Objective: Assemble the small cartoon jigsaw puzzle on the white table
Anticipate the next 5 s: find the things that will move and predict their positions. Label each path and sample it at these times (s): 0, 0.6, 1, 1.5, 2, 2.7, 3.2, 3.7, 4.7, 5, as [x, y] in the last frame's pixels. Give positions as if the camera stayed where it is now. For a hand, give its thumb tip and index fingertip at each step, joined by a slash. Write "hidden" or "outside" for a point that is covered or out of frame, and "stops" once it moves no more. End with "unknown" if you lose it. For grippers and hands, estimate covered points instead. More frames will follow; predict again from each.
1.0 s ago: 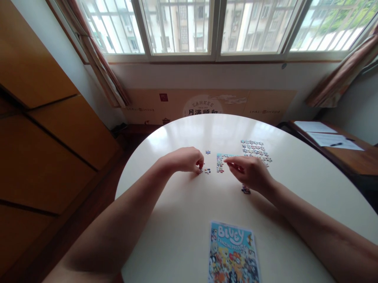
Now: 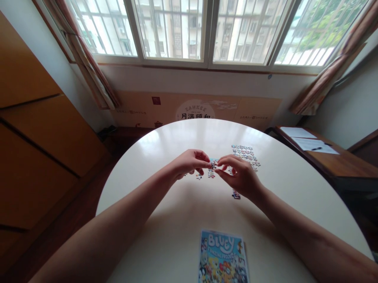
small multicolored jigsaw piece: [213, 166] [213, 168] [215, 171] [211, 180] stops
left hand: [214, 168]/[209, 165] [213, 171]/[209, 167] [205, 166]/[207, 164] [203, 175]/[210, 176] [204, 175]/[210, 177] [211, 178]/[211, 176] [211, 177]/[210, 175] [181, 142]/[178, 148] [188, 169]/[191, 169] [188, 171]/[191, 171]
right hand: [217, 170]/[217, 168] [218, 170]/[215, 171] [219, 172]/[215, 174] [214, 181]/[211, 183] [215, 182]/[210, 184] [221, 171]/[216, 173] [219, 172]/[216, 175] [223, 168]/[219, 170] stops

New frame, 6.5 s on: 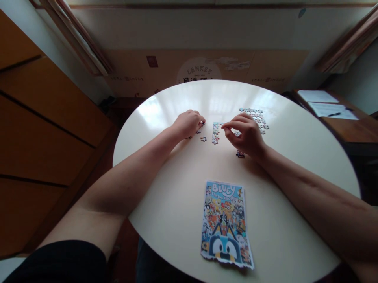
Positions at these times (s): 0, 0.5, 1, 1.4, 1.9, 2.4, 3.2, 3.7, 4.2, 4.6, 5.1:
blue and orange jigsaw piece: [203, 123] [197, 121] [215, 122] [217, 125] [213, 140] [213, 141] [202, 150] stops
left hand: [201, 124]/[205, 124] [197, 123]/[199, 122] [215, 122]/[214, 119] [217, 128]/[217, 125] [206, 137]/[211, 137] [201, 130]/[204, 132] [187, 117]/[189, 121] [189, 132]/[193, 132] [191, 134]/[193, 134] [190, 134]/[193, 134] [182, 96]/[184, 101]
right hand: [226, 129]/[222, 132] [227, 126]/[222, 129] [220, 128]/[219, 126] [219, 129]/[217, 128] [218, 143]/[215, 145] [218, 142]/[215, 143] [210, 144]/[208, 148] [221, 133]/[217, 136] [222, 131]/[218, 134] [226, 122]/[221, 124] [241, 128]/[238, 129]

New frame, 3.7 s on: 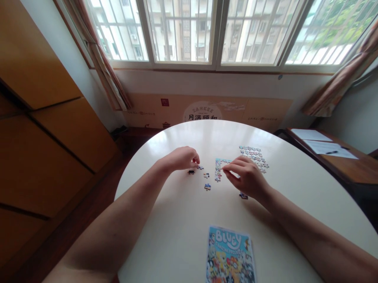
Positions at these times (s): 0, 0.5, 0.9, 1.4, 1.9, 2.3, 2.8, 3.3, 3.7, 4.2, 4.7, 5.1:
dark blue and white corner jigsaw piece: [183, 166] [183, 166] [183, 166] [183, 166] [183, 166] [183, 166] [182, 166] [177, 172] [215, 182] [222, 187] [221, 187] [221, 194]
left hand: [195, 167]/[198, 167] [197, 169]/[199, 168] [196, 168]/[199, 168] [191, 136]/[192, 139] [181, 162]/[183, 162] [180, 165]/[184, 165] [181, 166]/[183, 166] [175, 175]/[174, 173] [211, 183]/[211, 182] [219, 190]/[217, 184] [220, 189]/[217, 184] [209, 180]/[210, 179]
right hand: [226, 171]/[222, 173] [227, 169]/[223, 171] [230, 163]/[226, 165] [245, 170]/[242, 170] [246, 173]/[240, 171] [245, 173]/[241, 171] [245, 170]/[240, 170] [243, 172]/[237, 173] [238, 177]/[233, 179] [229, 189]/[227, 188] [225, 191]/[223, 194] [226, 196]/[224, 198]

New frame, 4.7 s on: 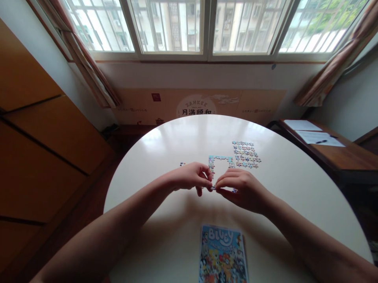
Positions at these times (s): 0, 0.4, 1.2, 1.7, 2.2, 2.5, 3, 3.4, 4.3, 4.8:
blue and orange jigsaw piece: [201, 187] [201, 187] [201, 187] [201, 187] [202, 186] [202, 187] [201, 187] [205, 189] [209, 186] [209, 187]
left hand: [212, 189]/[210, 184] [202, 180]/[203, 179] [201, 184]/[204, 183] [197, 184]/[202, 182] [201, 188]/[205, 188] [200, 189]/[203, 188] [199, 189]/[202, 188] [200, 190]/[203, 189] [208, 185]/[214, 186] [208, 186]/[212, 187]
right hand: [218, 191]/[216, 194] [219, 196]/[217, 197] [219, 196]/[217, 199] [218, 195]/[215, 201] [218, 197]/[215, 201] [221, 199]/[216, 203] [221, 201]/[211, 198] stops

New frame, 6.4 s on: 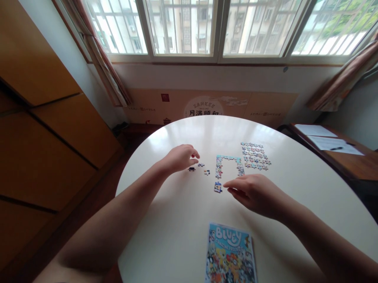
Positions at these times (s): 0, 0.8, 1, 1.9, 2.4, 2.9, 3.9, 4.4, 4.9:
blue and white patterned jigsaw piece: [201, 165] [201, 165] [204, 163] [219, 178] [226, 177] [220, 180] stops
left hand: [197, 161]/[199, 160] [197, 166]/[201, 166] [200, 163]/[203, 165] [218, 179]/[215, 176] [213, 176]/[211, 175] [199, 205]/[217, 191] [199, 201]/[218, 187] [197, 191]/[217, 190] [203, 185]/[221, 189]
right hand: [232, 190]/[224, 191] [232, 189]/[225, 191] [228, 192]/[219, 191] [225, 183]/[222, 182] [228, 178]/[226, 180] [223, 179]/[221, 183] stops

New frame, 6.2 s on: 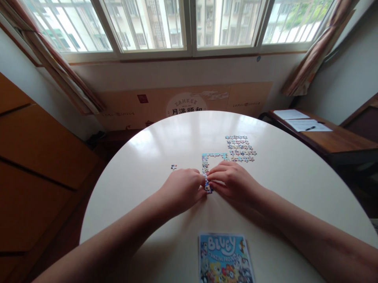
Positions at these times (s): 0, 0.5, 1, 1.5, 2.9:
left hand: [204, 190]/[203, 192] [207, 189]/[206, 190] [205, 185]/[204, 186] [204, 184]/[206, 185] [198, 184]/[210, 189]
right hand: [210, 183]/[206, 185] [210, 182]/[207, 186] [209, 183]/[206, 187] [211, 182]/[207, 187] [229, 162]/[224, 155]

